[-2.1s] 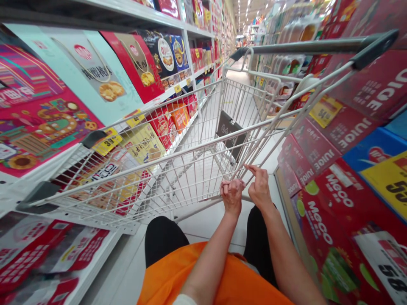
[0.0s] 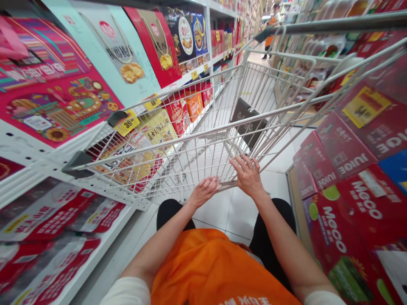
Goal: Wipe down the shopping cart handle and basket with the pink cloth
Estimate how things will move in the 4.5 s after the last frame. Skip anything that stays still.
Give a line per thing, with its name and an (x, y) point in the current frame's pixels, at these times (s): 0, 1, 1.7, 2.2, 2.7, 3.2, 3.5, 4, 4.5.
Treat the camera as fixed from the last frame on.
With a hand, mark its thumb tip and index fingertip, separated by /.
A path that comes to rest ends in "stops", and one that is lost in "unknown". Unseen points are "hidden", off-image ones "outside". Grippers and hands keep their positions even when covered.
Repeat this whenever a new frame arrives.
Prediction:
metal shopping cart: (213, 136) (212, 136) (211, 133) (216, 130) (217, 128) (217, 129) (215, 128) (216, 129) (212, 128)
pink cloth: (209, 183) (204, 181) (202, 184) (204, 183) (198, 188) (182, 194) (184, 195) (175, 203) (189, 201)
left hand: (215, 187)/(221, 185) (211, 186)/(215, 183) (205, 188)/(211, 185) (210, 186)/(213, 185) (204, 192)/(207, 191) (189, 198)/(191, 196) (191, 200)/(194, 198) (181, 207)/(184, 206) (197, 204)/(202, 204)
right hand: (241, 173)/(229, 160) (215, 179)/(212, 174) (225, 176)/(222, 174) (235, 169)/(231, 169) (227, 173)/(227, 170) (207, 173)/(210, 174) (207, 172)/(212, 173) (216, 171)/(221, 163) (196, 187)/(209, 172)

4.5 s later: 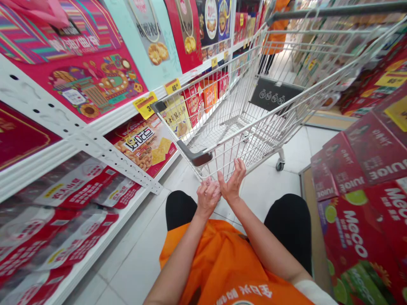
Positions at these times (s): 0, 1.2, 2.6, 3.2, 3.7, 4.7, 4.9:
pink cloth: (209, 186) (221, 179) (216, 176) (218, 178) (224, 183) (236, 190) (244, 195)
left hand: (216, 191)/(222, 191) (223, 179)/(227, 173) (217, 179)/(217, 170) (217, 182)/(221, 173) (230, 187)/(227, 179) (238, 194)/(244, 190) (247, 198)/(249, 195)
right hand: (221, 173)/(236, 160) (243, 160)/(251, 151) (264, 165)/(267, 156) (264, 165)/(267, 157) (267, 165)/(269, 158) (270, 166)/(272, 158) (273, 167)/(274, 158)

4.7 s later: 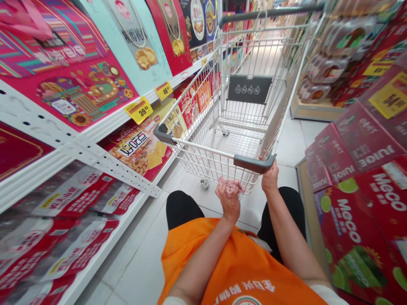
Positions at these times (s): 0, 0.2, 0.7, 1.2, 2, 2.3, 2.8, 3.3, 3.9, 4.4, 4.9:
metal shopping cart: (234, 118) (234, 118) (235, 118) (235, 119) (235, 120) (236, 120) (237, 121) (239, 122) stops
pink cloth: (230, 187) (238, 192) (241, 190) (242, 191) (220, 186) (213, 184) (227, 186) (214, 187) (220, 186) (219, 193) (219, 184)
left hand: (232, 191)/(238, 187) (241, 195)/(243, 192) (243, 192)/(249, 192) (244, 192)/(251, 192) unknown
right hand: (261, 162)/(263, 153) (264, 162)/(265, 154) (265, 162)/(267, 153) (267, 162)/(267, 153) (272, 172)/(265, 166) (249, 189)/(264, 177) (260, 185)/(260, 181) (268, 181)/(264, 176) stops

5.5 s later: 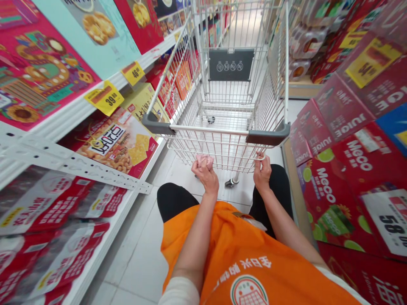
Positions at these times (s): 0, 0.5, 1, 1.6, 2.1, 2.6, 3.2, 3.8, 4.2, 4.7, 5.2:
pink cloth: (203, 164) (202, 162) (186, 158) (178, 161) (188, 163) (185, 157) (203, 155) (185, 155) (186, 155) (194, 150) (200, 152)
left hand: (209, 165)/(207, 160) (205, 165)/(206, 161) (189, 163)/(189, 161) (183, 162)/(177, 159) (191, 161)/(185, 160) (192, 158)/(186, 154) (204, 158)/(202, 154) (188, 157)/(191, 154) (191, 156)/(194, 153) (198, 152)/(204, 149) (206, 153)/(212, 151)
right hand: (258, 160)/(255, 154) (251, 171)/(251, 166) (225, 174)/(218, 165) (228, 173)/(222, 165) (230, 170)/(229, 162) (228, 172)/(227, 163) (230, 170)/(228, 162) (253, 165)/(265, 155) (255, 162)/(270, 149) (256, 162)/(268, 149) (258, 160)/(267, 146)

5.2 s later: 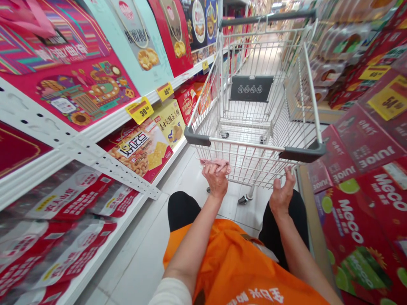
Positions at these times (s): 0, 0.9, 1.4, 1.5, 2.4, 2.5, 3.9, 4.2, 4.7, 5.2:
metal shopping cart: (250, 119) (250, 118) (247, 104) (246, 103) (244, 101) (244, 102) (242, 101) (241, 101) (243, 100) (249, 90)
pink cloth: (217, 165) (227, 163) (225, 142) (225, 142) (241, 134) (240, 145) (257, 138) (254, 130) (257, 127) (262, 108)
left hand: (223, 167)/(228, 165) (232, 163)/(234, 159) (232, 148)/(235, 145) (233, 147)/(236, 144) (249, 140)/(255, 137) (248, 148)/(252, 144) (267, 145)/(273, 144) (261, 138)/(268, 136) (266, 136)/(273, 133) (274, 119)/(280, 111)
right hand: (275, 180)/(285, 168) (283, 170)/(279, 155) (270, 147)/(265, 146) (269, 144)/(264, 145) (274, 140)/(264, 144) (275, 139)/(264, 143) (277, 140)/(272, 133) (277, 140)/(269, 134) (277, 141)/(268, 136) (290, 121)/(277, 116)

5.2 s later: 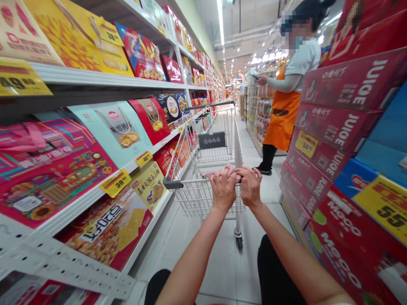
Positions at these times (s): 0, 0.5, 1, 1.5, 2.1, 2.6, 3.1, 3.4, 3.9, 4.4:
pink cloth: (223, 173) (200, 177) (221, 175) (192, 178) (222, 175) (194, 175) (198, 178) (213, 177) (181, 179) (192, 177)
left hand: (234, 180)/(236, 173) (208, 181)/(210, 174) (232, 180)/(234, 174) (199, 182)/(201, 177) (234, 179)/(233, 174) (204, 173)/(200, 171) (212, 172)/(208, 174) (225, 177)/(224, 173) (186, 178)/(185, 175) (200, 177)/(197, 180)
right hand: (244, 181)/(236, 176) (237, 178)/(231, 175) (239, 177)/(232, 178) (239, 178)/(233, 177) (241, 175)/(235, 176) (241, 171)/(236, 174) (227, 166)/(229, 174) (228, 167)/(231, 175) stops

